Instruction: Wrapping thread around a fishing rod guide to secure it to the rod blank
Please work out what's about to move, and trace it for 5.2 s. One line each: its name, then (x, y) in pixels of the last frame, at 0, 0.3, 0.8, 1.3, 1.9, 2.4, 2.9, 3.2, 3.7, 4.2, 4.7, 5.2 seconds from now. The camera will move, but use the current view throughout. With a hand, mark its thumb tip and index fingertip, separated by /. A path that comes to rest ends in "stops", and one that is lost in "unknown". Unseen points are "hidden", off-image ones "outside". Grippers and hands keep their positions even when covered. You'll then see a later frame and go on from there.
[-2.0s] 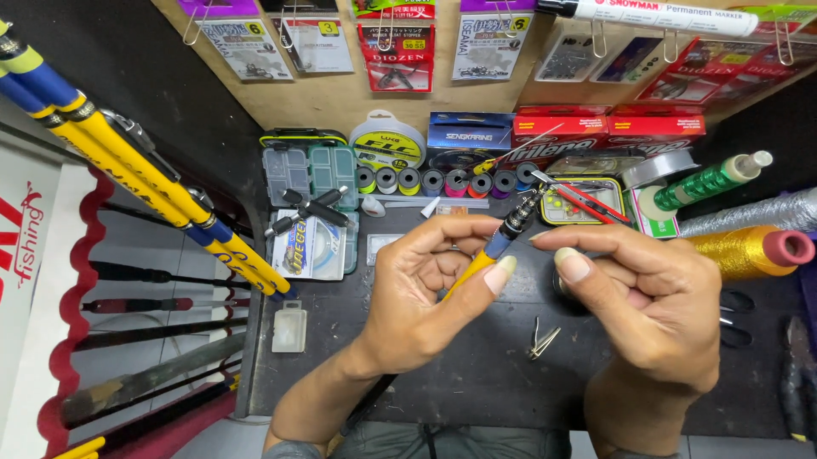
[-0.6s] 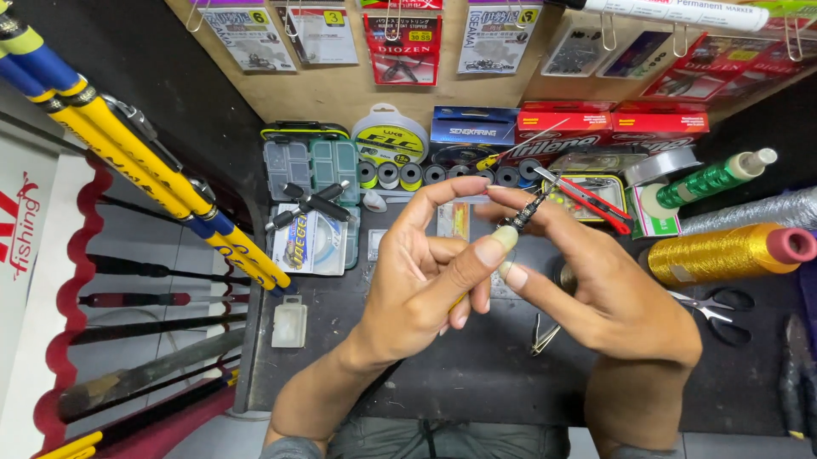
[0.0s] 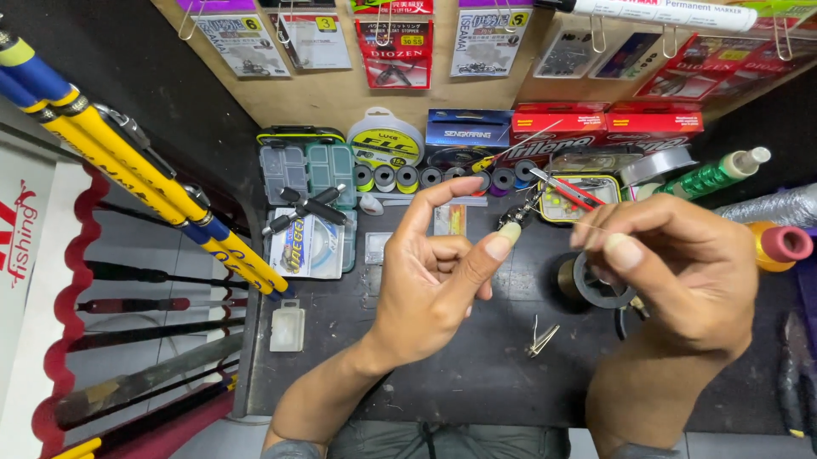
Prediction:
yellow and blue telescopic fishing rod: (506, 227) (544, 248) (530, 236) (544, 241) (481, 279) (484, 280) (498, 273) (493, 274) (495, 224) (421, 278) (424, 285) (462, 204)
thin wrapping thread: hidden hidden (575, 246) (608, 235) (587, 234) (626, 233) (582, 241) (630, 232) (603, 233) (543, 254) (528, 248) (514, 242)
left hand: (504, 244)/(481, 187) (541, 263)/(521, 211) (531, 255)/(509, 208) (542, 256)/(523, 213) (530, 248)/(511, 207) (533, 250)/(514, 212) (541, 251)/(518, 212) (535, 248)/(516, 211) (494, 242)/(484, 199) (447, 222)/(454, 183) stops
right hand: (616, 239)/(602, 246) (649, 212)/(627, 203) (627, 234)/(611, 235) (681, 232)/(654, 218) (646, 238)/(635, 236) (738, 226)/(710, 222) (652, 238)/(635, 235) (773, 227)/(738, 233) (765, 225)/(725, 238) (673, 301)/(648, 294) (557, 244)/(541, 189) (504, 262)/(475, 227)

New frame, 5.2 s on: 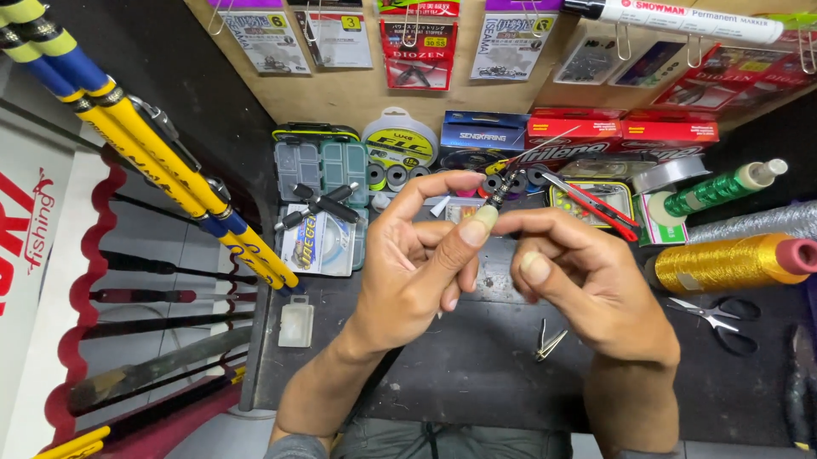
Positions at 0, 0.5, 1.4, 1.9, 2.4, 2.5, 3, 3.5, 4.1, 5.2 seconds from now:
yellow and blue telescopic fishing rod: (492, 205) (439, 282) (445, 282) (446, 273) (442, 274) (435, 282) (464, 241) (474, 247) (478, 254) (473, 242)
thin wrapping thread: (539, 244) (524, 238) (544, 248) (545, 257) (550, 243) (551, 243) (570, 243) (578, 245) (577, 241) (574, 233)
left hand: (481, 226)/(483, 183) (470, 226)/(486, 187) (482, 226)/(502, 195) (474, 218)/(494, 188) (466, 223)/(491, 204) (473, 233)/(486, 212) (494, 251)/(466, 245) (511, 257)/(482, 233) (511, 256)/(500, 236) (510, 250)/(483, 225)
right hand: (530, 264)/(499, 228) (589, 246)/(575, 252) (602, 267)/(604, 264) (639, 267)/(616, 274) (623, 266)/(630, 252) (620, 265)/(629, 249) (625, 256)/(637, 242) (630, 251)/(642, 241) (622, 252)/(634, 242) (622, 240)/(633, 233)

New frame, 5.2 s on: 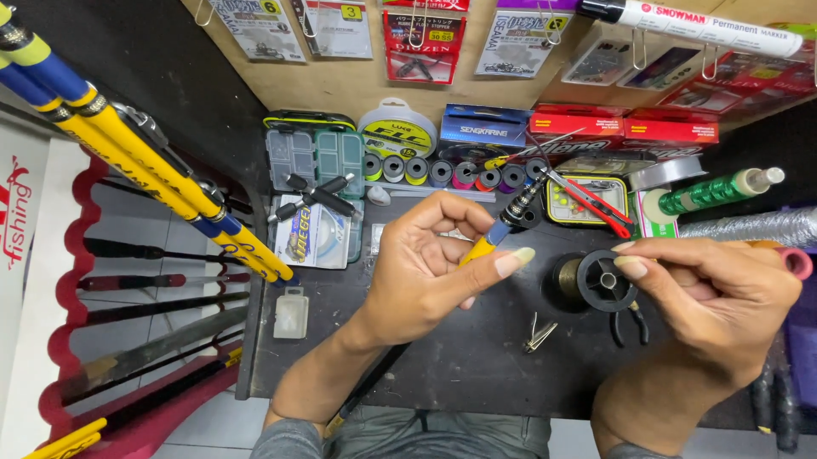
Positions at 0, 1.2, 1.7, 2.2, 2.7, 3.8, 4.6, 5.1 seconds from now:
yellow and blue telescopic fishing rod: (477, 252) (478, 252) (482, 248) (482, 244) (453, 295) (463, 299) (492, 273) (487, 281)
left hand: (514, 264)/(487, 235) (512, 265)/(491, 230) (504, 260)/(483, 246) (501, 256)/(483, 247) (498, 251)/(505, 259) (509, 256)/(505, 263) (529, 266)/(516, 219) (525, 254)/(529, 226)

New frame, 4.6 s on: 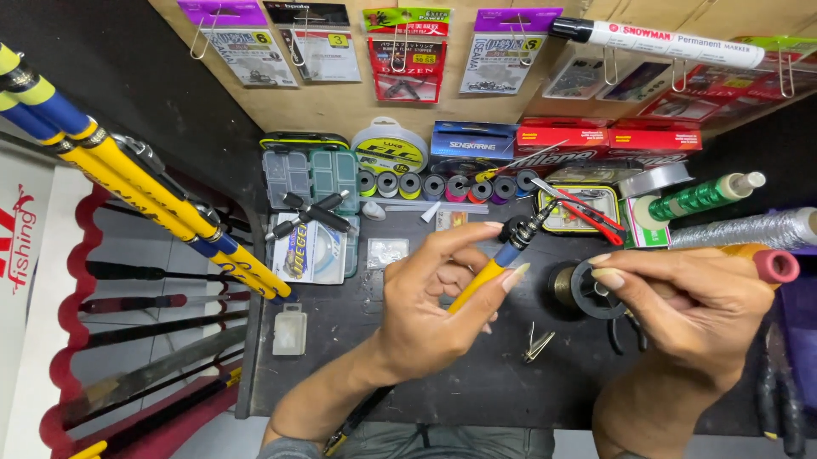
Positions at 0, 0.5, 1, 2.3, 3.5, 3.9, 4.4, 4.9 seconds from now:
yellow and blue telescopic fishing rod: (475, 286) (469, 294) (461, 305) (448, 442) outside outside outside (515, 455)
thin wrapping thread: (562, 252) (559, 246) hidden hidden hidden (546, 371) (559, 398) (572, 396)
left hand: (511, 278)/(495, 232) (506, 266)/(506, 239) (502, 268)/(505, 244) (487, 385)/(503, 378) (512, 415)/(529, 408) (518, 410)/(537, 408) (536, 435)/(550, 436) (536, 458)/(537, 419)
right hand: (600, 262)/(612, 254) (594, 263)/(602, 256) (600, 293)/(573, 219) (554, 366)/(534, 336) (557, 349)/(532, 335) (586, 368)/(571, 357) (593, 426)/(597, 307) (610, 429)/(605, 303)

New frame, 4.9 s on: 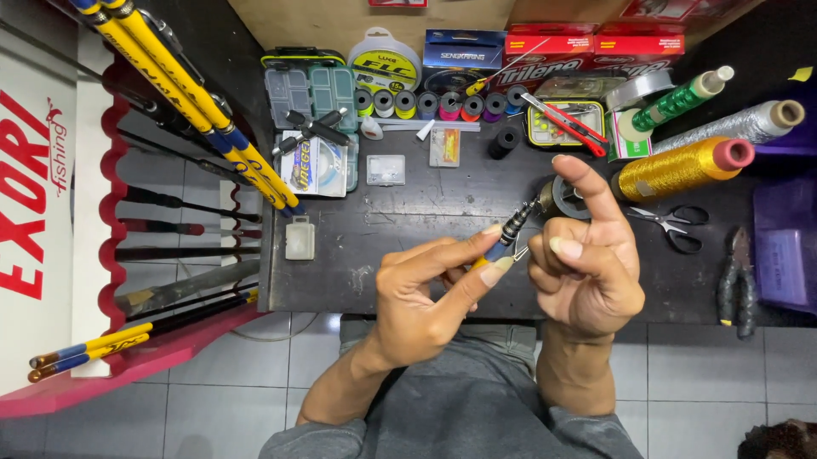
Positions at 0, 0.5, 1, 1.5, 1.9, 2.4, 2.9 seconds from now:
yellow and blue telescopic fishing rod: (481, 264) (476, 265) (458, 294) (470, 256) (448, 304) (456, 297) (452, 309)
left hand: (498, 269)/(498, 232) (495, 279)/(485, 243) (483, 257)/(501, 258) (488, 264)/(473, 250) (480, 254)/(493, 271) (480, 250)/(500, 270) (492, 265)/(499, 272)
right hand: (561, 252)/(565, 156) (565, 256)/(568, 158) (566, 256)/(571, 159) (573, 264)/(581, 165) stops

